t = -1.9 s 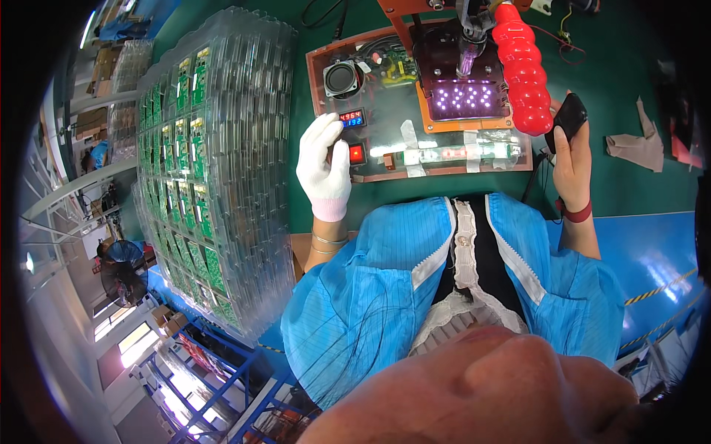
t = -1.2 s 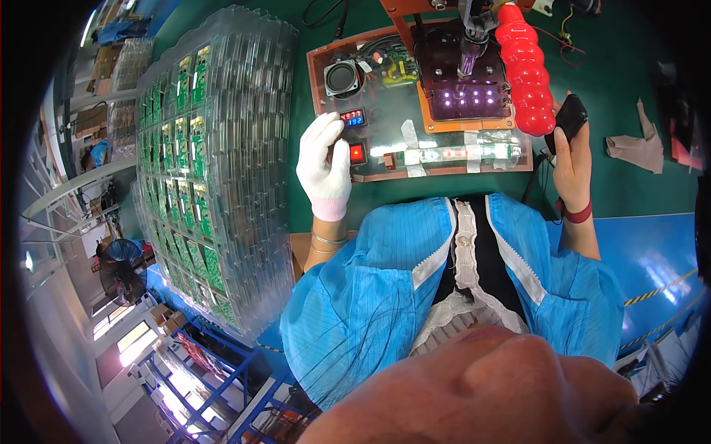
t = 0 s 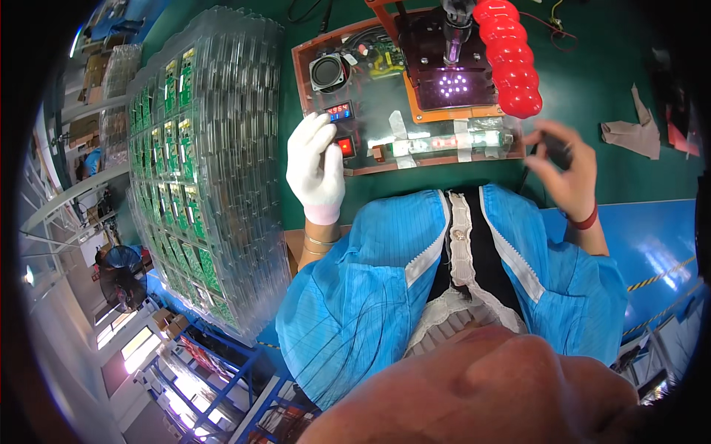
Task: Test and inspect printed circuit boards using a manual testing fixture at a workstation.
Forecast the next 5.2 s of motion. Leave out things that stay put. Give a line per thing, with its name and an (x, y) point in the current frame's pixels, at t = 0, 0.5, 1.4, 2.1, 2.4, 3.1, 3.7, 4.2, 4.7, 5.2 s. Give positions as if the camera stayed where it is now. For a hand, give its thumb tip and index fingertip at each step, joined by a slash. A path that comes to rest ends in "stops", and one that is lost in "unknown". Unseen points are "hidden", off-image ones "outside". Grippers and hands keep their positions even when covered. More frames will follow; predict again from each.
black handheld remote: (554, 150) (481, 176) (486, 179) (477, 169) (476, 165) (480, 162) stops
left hand: (335, 143)/(333, 125) (392, 153)/(395, 135) (412, 158)/(425, 142) (401, 162)/(406, 144) stops
right hand: (528, 151)/(531, 116) (484, 176)/(473, 151) (489, 182)/(476, 151) (490, 186)/(475, 142) (486, 181)/(474, 137) (480, 176)/(477, 135) stops

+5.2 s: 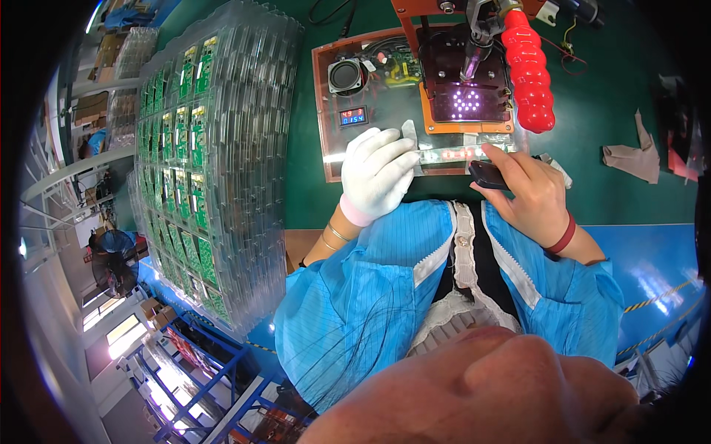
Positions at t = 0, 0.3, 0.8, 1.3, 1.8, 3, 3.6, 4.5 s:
black handheld remote: (487, 174) (487, 174) (488, 174) (524, 168) (521, 171) (518, 171) (507, 172) (516, 168)
right hand: (482, 188)/(486, 147) (482, 187)/(486, 146) (483, 185)/(487, 146) (514, 178)/(495, 155) (536, 141)/(497, 166) (528, 141)/(497, 163) (515, 158)/(480, 154) (525, 150)/(498, 163)

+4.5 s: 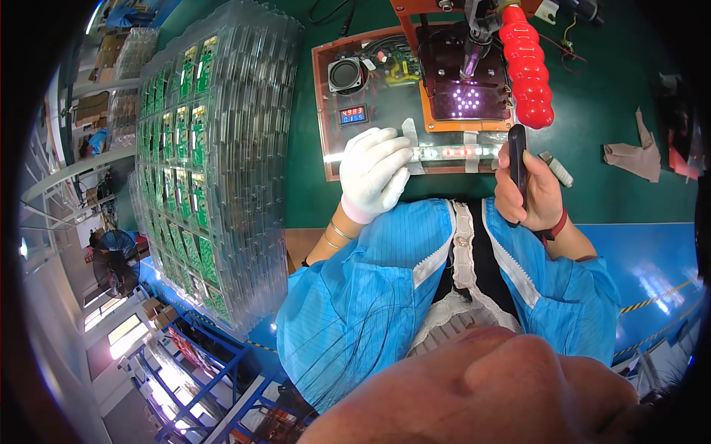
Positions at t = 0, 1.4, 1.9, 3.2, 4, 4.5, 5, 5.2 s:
black handheld remote: (517, 166) (535, 162) (582, 139) hidden hidden hidden hidden hidden
green LED circuit board: (468, 102) (468, 102) (468, 102) (471, 107) (301, 38) (182, 63) (184, 70) (184, 70)
left hand: (406, 167)/(408, 152) (393, 163)/(394, 149) (348, 144)/(328, 114) (466, 147)/(466, 115) (254, 90)/(266, 68) (168, 75)/(168, 67) (167, 177)/(164, 161) (162, 175)/(158, 161)
right hand: (525, 148)/(498, 161) (518, 166)/(520, 137) (564, 131)/(568, 106) unknown

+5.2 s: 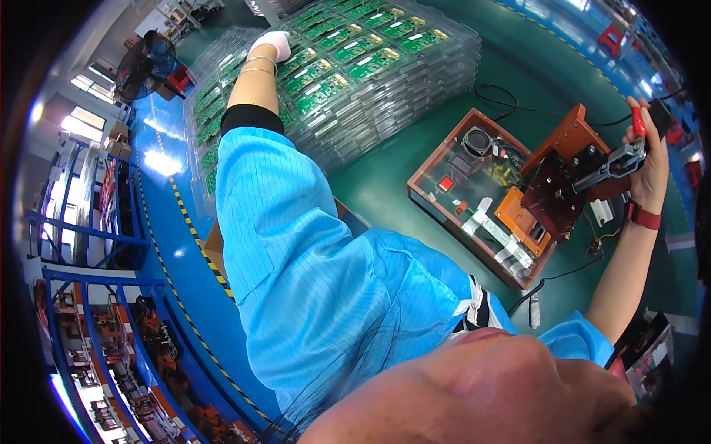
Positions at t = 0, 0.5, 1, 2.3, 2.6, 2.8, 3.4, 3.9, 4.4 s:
black handheld remote: (659, 117) hidden hidden hidden hidden (577, 242) (575, 273) (541, 282) (556, 283)
red-handled clamp lever: (638, 122) hidden hidden hidden hidden (603, 197) (569, 232) stops
green LED circuit board: hidden (417, 64) (483, 159) (520, 224) stops
left hand: (280, 51)/(288, 40) (386, 48)/(409, 50) (464, 146)/(476, 147) (490, 224)/(498, 213) (468, 190)/(478, 186) (450, 166)/(462, 156) (442, 170)/(459, 150) (442, 171)/(454, 158) (440, 172)/(452, 159)
right hand: (644, 109)/(636, 97) (643, 113)/(631, 106) (639, 96)/(627, 93) (639, 97)/(629, 97) (640, 166)/(649, 149) (582, 220)/(590, 200) (556, 264)/(570, 249) (520, 283)/(543, 260) (555, 278)/(554, 265)

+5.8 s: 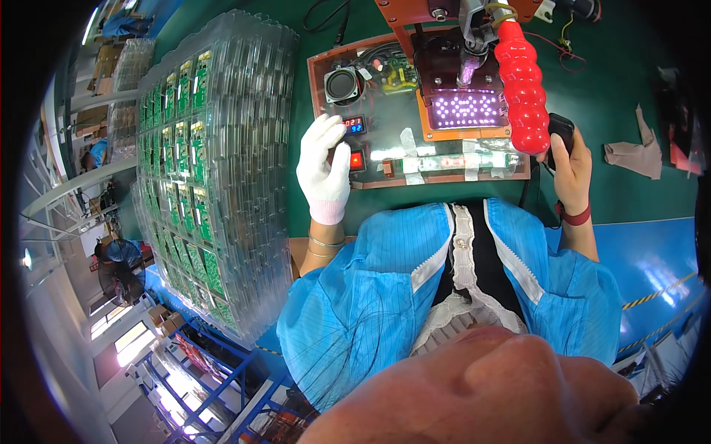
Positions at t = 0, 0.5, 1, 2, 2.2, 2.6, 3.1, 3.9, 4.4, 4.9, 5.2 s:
black handheld remote: (560, 138) (560, 138) (558, 140) (560, 140) (557, 151) (550, 159) (570, 131) (566, 135) (573, 135) (565, 120) (565, 122)
right hand: (552, 134)/(543, 128) (552, 135)/(542, 128) (550, 134)/(541, 128) (551, 136)/(542, 128) (547, 150)/(535, 135) (541, 159)/(526, 135) (565, 135)/(564, 102) (557, 139)/(548, 121) (570, 131)/(564, 102) (557, 136)/(561, 98) (559, 135)/(563, 99)

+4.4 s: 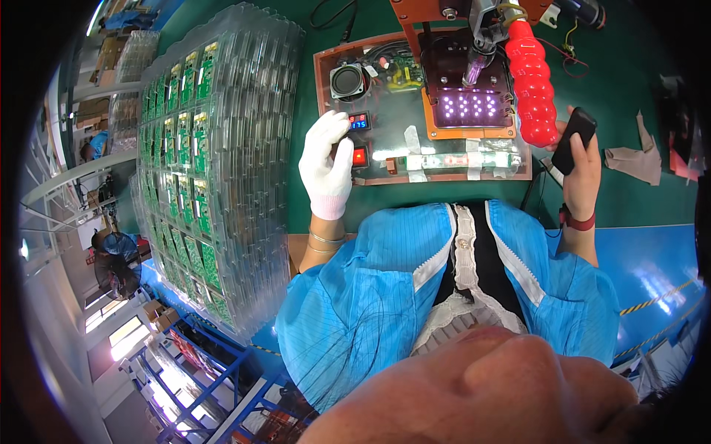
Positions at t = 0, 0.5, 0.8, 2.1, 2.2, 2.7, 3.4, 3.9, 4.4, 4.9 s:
black handheld remote: (574, 139) (567, 124) (567, 125) (569, 125) (569, 125) (570, 129) (571, 146) (488, 194) stops
right hand: (572, 134)/(567, 106) (559, 138)/(564, 101) (560, 138)/(565, 103) (561, 136)/(566, 102) (561, 137)/(566, 103) (563, 138)/(568, 104) (564, 146)/(559, 110) (493, 204)/(476, 172) stops

